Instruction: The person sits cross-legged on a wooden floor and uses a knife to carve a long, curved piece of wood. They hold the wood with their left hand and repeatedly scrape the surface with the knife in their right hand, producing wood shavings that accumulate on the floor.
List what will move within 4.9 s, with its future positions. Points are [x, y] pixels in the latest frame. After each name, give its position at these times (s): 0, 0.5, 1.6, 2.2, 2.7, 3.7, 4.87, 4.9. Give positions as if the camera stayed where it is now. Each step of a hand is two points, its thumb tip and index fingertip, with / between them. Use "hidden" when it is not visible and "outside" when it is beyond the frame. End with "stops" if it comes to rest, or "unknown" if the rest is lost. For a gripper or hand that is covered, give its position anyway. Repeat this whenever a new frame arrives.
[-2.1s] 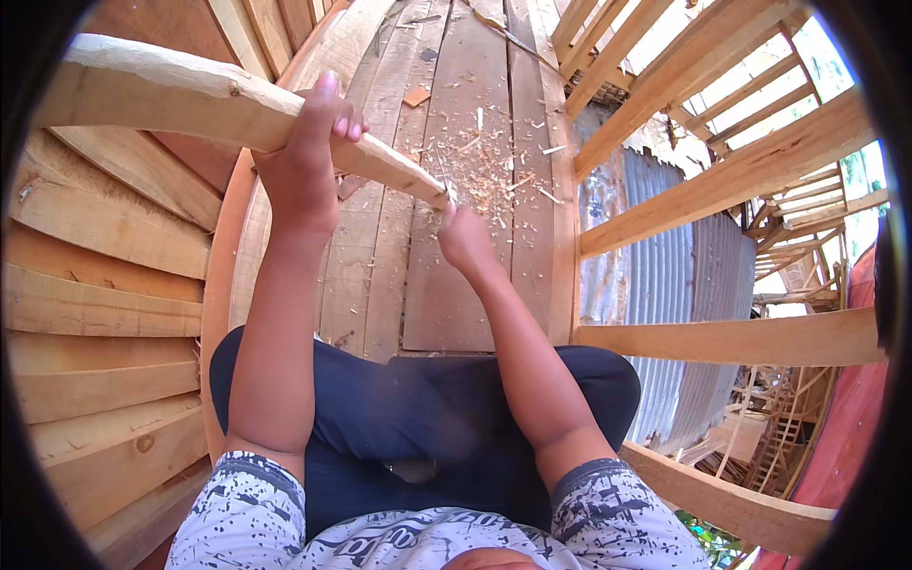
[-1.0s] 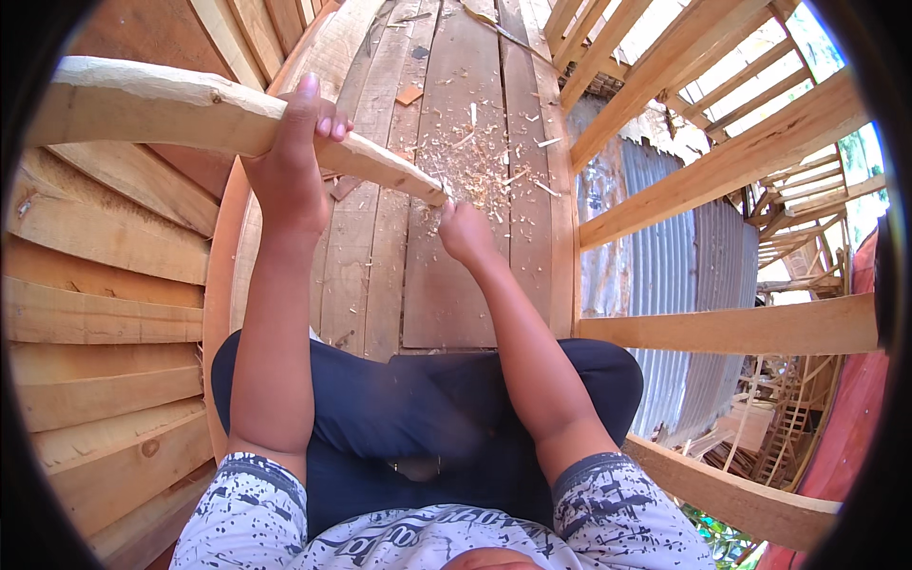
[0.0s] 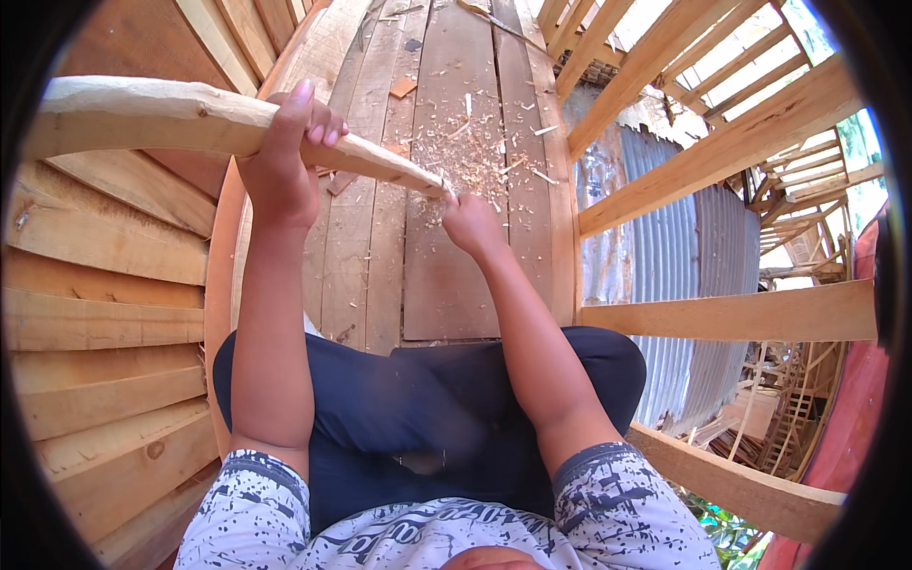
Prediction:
carving knife: [446, 187] [429, 170] [447, 189] [446, 186] [441, 186] [443, 189] [415, 172] [413, 172]
left hand: [307, 86]/[302, 128] [300, 94]/[296, 136] [303, 82]/[297, 122] [302, 82]/[294, 122] [299, 85]/[293, 125] [297, 83]/[291, 125] [284, 80]/[290, 115] [281, 82]/[287, 117]
right hand: [450, 194]/[454, 207] [445, 198]/[451, 210] [450, 197]/[453, 212] [448, 194]/[452, 211] [445, 193]/[447, 212] [445, 201]/[448, 215] [419, 183]/[423, 199] [413, 181]/[418, 197]

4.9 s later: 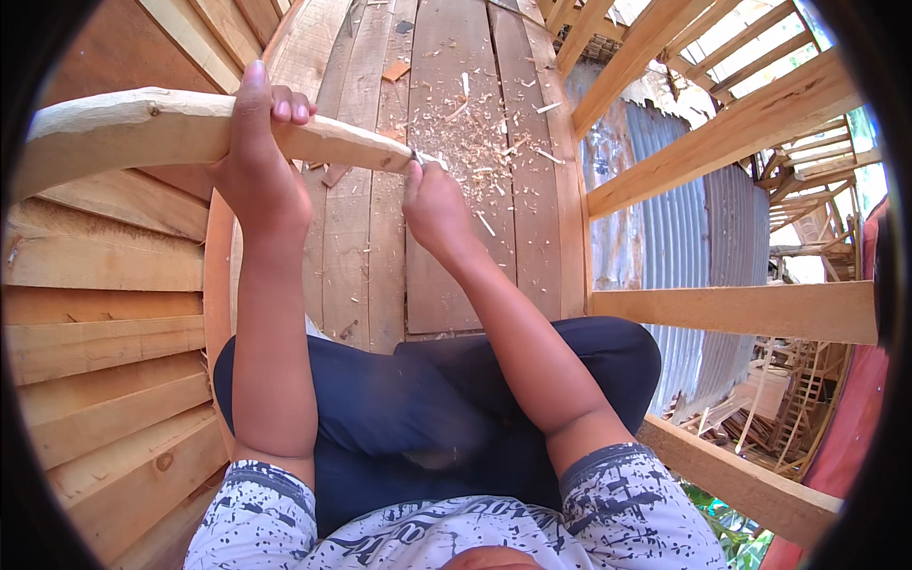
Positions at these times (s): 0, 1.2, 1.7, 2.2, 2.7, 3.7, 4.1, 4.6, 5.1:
long carved piece of wood: [207, 128] [215, 120] [210, 120] [221, 116] [200, 162] [228, 171] [225, 176] [217, 182] [178, 155]
carving knife: [416, 157] [450, 171] [440, 167] [449, 173] [402, 159] [433, 158] [441, 162] [412, 144] [444, 162]
left hand: [256, 72]/[267, 109] [264, 58]/[277, 98] [264, 69]/[280, 99] [325, 102]/[301, 114] [265, 178]/[253, 159] [303, 202]/[283, 174] [306, 201]/[283, 174] [307, 205]/[283, 177] [287, 177]/[273, 158]
right hand: [416, 166]/[423, 182] [447, 180]/[449, 197] [440, 173]/[442, 186] [445, 182]/[443, 201] [428, 153]/[425, 190] [457, 163]/[450, 190] [463, 161]/[455, 188] [447, 159]/[443, 185] [462, 169]/[463, 196]

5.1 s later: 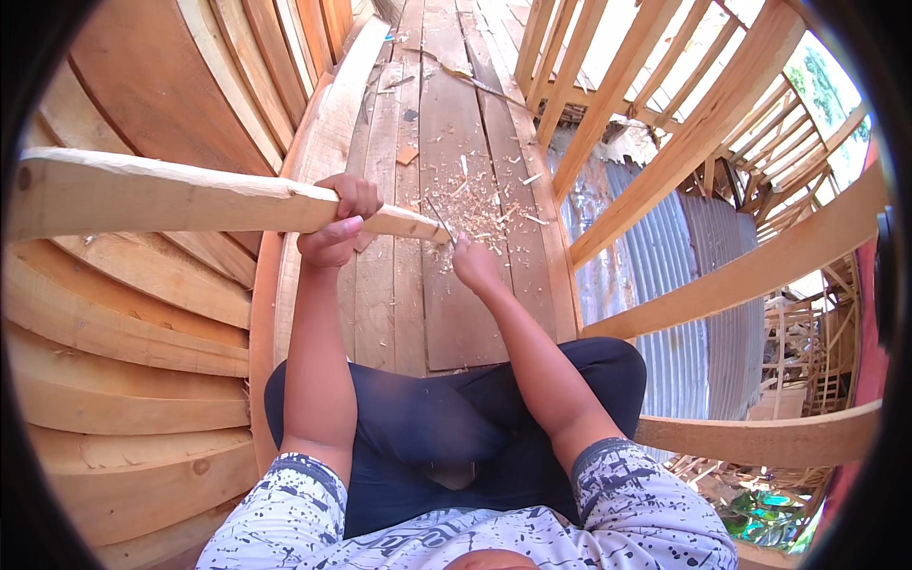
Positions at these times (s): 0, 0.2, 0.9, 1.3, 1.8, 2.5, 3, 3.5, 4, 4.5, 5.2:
long carved piece of wood: [271, 204] [247, 189] [256, 191] [303, 222] [294, 223] [304, 225] [307, 220] [305, 227] [309, 223] [311, 229] [314, 230]
carving knife: [446, 229] [462, 215] [466, 206] [450, 231] [405, 246] [430, 237] [451, 243] [419, 239] [446, 238] [427, 240] [425, 239]
left hand: [353, 228]/[340, 216] [359, 218]/[343, 212] [343, 187]/[362, 167] [357, 218]/[352, 223] [335, 229]/[324, 236] [348, 225]/[345, 230] [352, 221]/[348, 224] [348, 236]/[336, 231] [351, 232]/[339, 227] [360, 246]/[345, 238] [364, 247]/[347, 239]
right hand: [461, 234]/[463, 257] [477, 222]/[477, 253] [472, 227]/[480, 228] [472, 228]/[472, 252] [428, 234]/[432, 260] [449, 231]/[446, 255] [460, 247]/[460, 265] [442, 236]/[441, 256] [459, 236]/[456, 261] [443, 233]/[443, 258] [447, 233]/[446, 257]

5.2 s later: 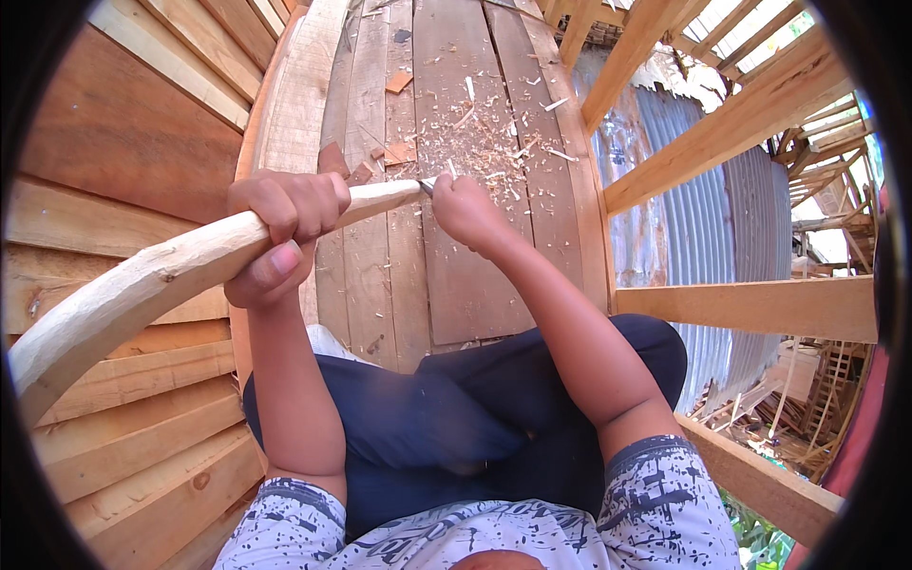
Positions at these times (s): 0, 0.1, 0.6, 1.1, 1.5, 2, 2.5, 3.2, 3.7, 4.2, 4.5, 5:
long carved piece of wood: [222, 248] [225, 241] [227, 256] [233, 244] [227, 240] [221, 232] [221, 226] [214, 229] [219, 227] [220, 227] [218, 231] [212, 216]
carving knife: [425, 187] [446, 178] [425, 194] [473, 189] [466, 190] [427, 188] [443, 185] [395, 164] [451, 181] [439, 182] [443, 178] [459, 168]
left hand: [295, 261]/[278, 243] [295, 255]/[278, 239] [278, 279]/[297, 255] [283, 273]/[295, 247] [281, 260]/[284, 242] [262, 237]/[269, 225] [268, 234]/[273, 222] [268, 225]/[269, 217] [269, 233]/[271, 227] [271, 232]/[272, 225] [270, 241]/[277, 231] [265, 224]/[278, 167]
right hand: [452, 179]/[453, 208] [459, 184]/[461, 208] [448, 182]/[456, 209] [478, 191]/[486, 205] [470, 187]/[477, 210] [446, 178]/[449, 206] [456, 185]/[459, 209] [420, 180]/[429, 214] [450, 188]/[456, 220] [447, 192]/[454, 220] [450, 186]/[464, 216] [474, 179]/[480, 203]

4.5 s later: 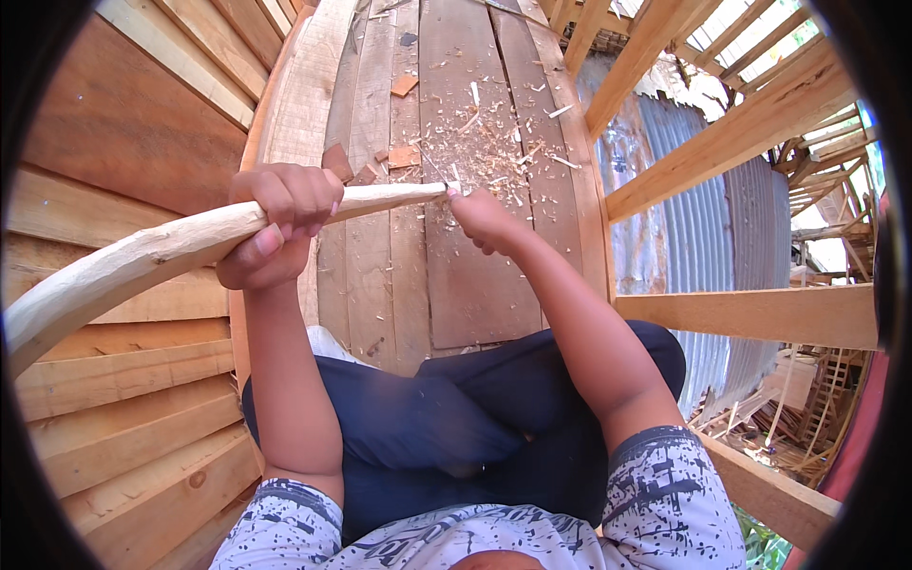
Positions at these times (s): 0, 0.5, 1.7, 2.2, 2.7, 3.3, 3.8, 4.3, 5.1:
long carved piece of wood: [219, 232] [214, 217] [226, 241] [218, 248] [215, 254] [216, 254] [217, 246] [216, 245] [217, 228]
carving knife: [443, 182] [459, 173] [449, 177] [427, 181] [426, 183] [422, 182] [445, 188] [433, 184] [425, 177]
left hand: [272, 243]/[279, 234] [267, 226]/[281, 169] [286, 253]/[282, 245] [278, 256]/[272, 251] [282, 256]/[281, 249] [282, 258]/[277, 254] [280, 254]/[276, 250] [278, 254]/[272, 251] [268, 220]/[273, 224]
right hand: [450, 191]/[463, 220] [474, 184]/[479, 208] [459, 191]/[467, 218] [445, 191]/[459, 223] [449, 199]/[455, 227] [446, 211]/[448, 226] [442, 206]/[447, 227] stops

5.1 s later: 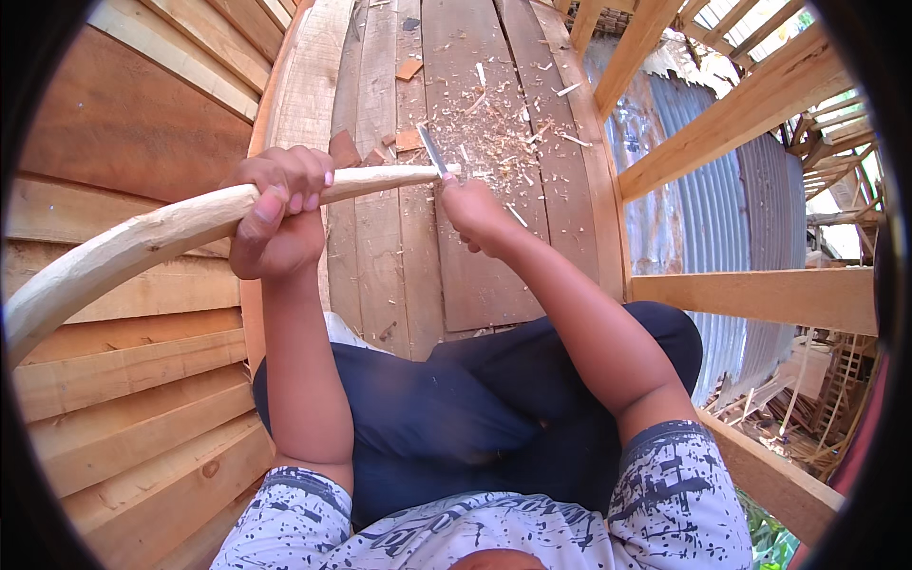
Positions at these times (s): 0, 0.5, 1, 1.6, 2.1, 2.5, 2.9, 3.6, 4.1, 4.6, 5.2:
carving knife: [436, 158] [435, 156] [457, 165] [440, 163] [466, 172] [431, 152] [452, 155] [434, 159] [427, 147] [439, 154] [424, 146]
right hand: [453, 181]/[453, 210] [450, 179]/[449, 208] [456, 180]/[455, 204] [449, 176]/[447, 203] [462, 179]/[461, 204] [443, 173]/[446, 203] [454, 168]/[456, 196] [443, 167]/[460, 200] [436, 157]/[455, 199] stops

